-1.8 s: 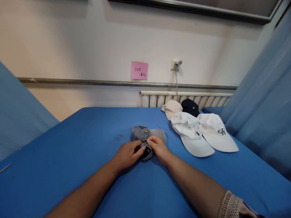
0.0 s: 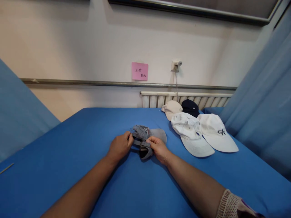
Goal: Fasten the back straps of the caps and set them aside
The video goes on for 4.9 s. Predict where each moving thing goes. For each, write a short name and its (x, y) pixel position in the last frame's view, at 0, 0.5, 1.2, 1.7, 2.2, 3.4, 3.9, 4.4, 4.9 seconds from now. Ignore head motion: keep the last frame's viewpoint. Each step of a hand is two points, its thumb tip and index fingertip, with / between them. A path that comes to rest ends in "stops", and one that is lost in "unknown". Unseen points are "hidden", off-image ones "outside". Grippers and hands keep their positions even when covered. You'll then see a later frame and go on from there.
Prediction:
gray cap: (146, 137) (142, 140) (144, 141) (146, 139) (145, 139) (145, 129) (99, 126) (101, 135) (101, 135)
pale blue cap with polo logo: (191, 133) (191, 133) (191, 133) (191, 133) (191, 133) (191, 133) (191, 133) (191, 129) (160, 120)
left hand: (134, 137)/(133, 142) (132, 132)/(133, 135) (136, 136)/(135, 148) (142, 146)/(143, 146) (139, 139)/(138, 151) (154, 151)/(152, 142) (83, 127)/(84, 125) (80, 132)/(81, 130) (135, 141)/(134, 131)
right hand: (146, 141)/(148, 145) (146, 141)/(148, 145) (148, 140)/(149, 144) (147, 139)/(149, 142) (144, 144)/(147, 145) (156, 136)/(156, 133) (140, 152)/(142, 151) (178, 131)/(181, 126) (171, 129)/(169, 130)

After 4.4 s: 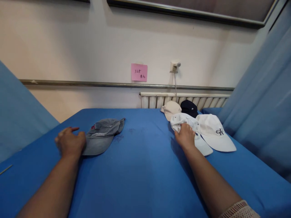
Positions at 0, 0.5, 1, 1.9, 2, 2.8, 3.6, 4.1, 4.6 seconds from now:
pale blue cap with polo logo: (190, 129) (159, 121) (155, 132) (157, 130) (158, 131) (160, 132) (161, 136) (161, 135) (155, 135)
left hand: (80, 133)/(80, 131) (135, 142)/(134, 131) (142, 148)/(140, 148) (144, 149)/(143, 147) (144, 147)/(143, 144) (148, 149)/(147, 150) (146, 149)/(144, 149) (127, 141)/(129, 135) unknown
right hand: (177, 131)/(180, 126) (170, 129)/(168, 130) (158, 141)/(155, 134) (148, 146)/(145, 143) (150, 145)/(146, 142) (148, 148)/(142, 139) (149, 149)/(146, 147) (159, 136)/(156, 131) (146, 157)/(142, 145)

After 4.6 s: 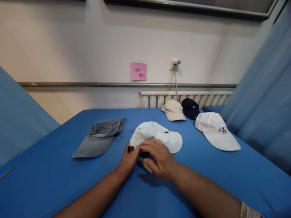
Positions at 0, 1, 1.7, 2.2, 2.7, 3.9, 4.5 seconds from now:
pale blue cap with polo logo: (155, 136) (144, 145) (109, 121) (104, 127) (98, 133) stops
beige cap: (174, 110) (174, 110) (174, 110) (174, 110) (174, 110) (157, 140) (160, 137)
right hand: (147, 159)/(142, 146) (154, 137)/(151, 137) (153, 140)/(155, 139) (154, 139)/(155, 138) (200, 124)/(205, 121) (176, 127)/(175, 126) (150, 162)/(147, 154)

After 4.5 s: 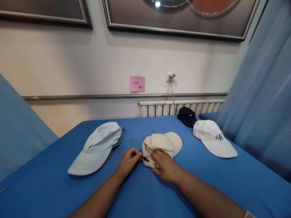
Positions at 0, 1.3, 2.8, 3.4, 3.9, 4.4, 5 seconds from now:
beige cap: (161, 147) (162, 139) stops
left hand: (143, 153)/(140, 157) (153, 165)/(153, 164) (150, 162)/(154, 152) (154, 166)/(151, 167) (152, 164)/(154, 156) (152, 158)/(154, 155) (150, 162)/(151, 162)
right hand: (152, 173)/(149, 164) (153, 167)/(156, 164) (153, 160)/(155, 155) (156, 164)/(149, 151) (155, 161)/(151, 156) (150, 168)/(148, 161) (151, 164)/(152, 158)

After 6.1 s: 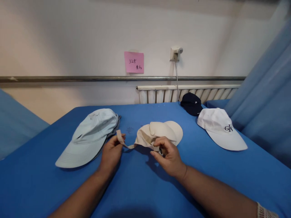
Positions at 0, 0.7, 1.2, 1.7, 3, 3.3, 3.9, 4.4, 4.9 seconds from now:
beige cap: (158, 134) (138, 133) (117, 174) (160, 135) (87, 132) stops
white CK cap: (221, 128) (221, 128) (221, 128) (221, 128) (221, 128) (220, 125) (166, 131) (163, 134) (164, 136)
left hand: (124, 145)/(126, 142) (114, 134)/(123, 124) unknown
right hand: (153, 153)/(155, 147) (166, 139)/(164, 132) (145, 157)/(134, 159) (176, 124)/(171, 123) (199, 123)/(212, 116) (210, 127)/(214, 122) (181, 133)/(183, 133) (162, 152)/(154, 142) (157, 158)/(151, 149)

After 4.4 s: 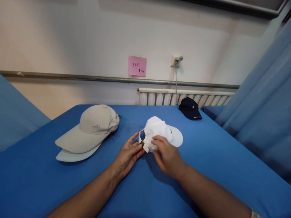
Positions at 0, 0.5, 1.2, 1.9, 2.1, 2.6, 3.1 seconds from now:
white CK cap: (160, 133) (161, 136) (160, 136) (156, 131) (157, 131) (135, 144) (130, 165)
left hand: (144, 146)/(140, 134) (150, 159)/(151, 154) (146, 155)/(150, 149) (125, 141)/(124, 133) (145, 158)/(149, 151) (122, 131)/(134, 130) unknown
right hand: (158, 150)/(152, 140) (153, 157)/(149, 147) (150, 159)/(148, 151) (152, 157)/(153, 141) (153, 158)/(152, 139) (159, 146)/(159, 134) (151, 153)/(145, 150)

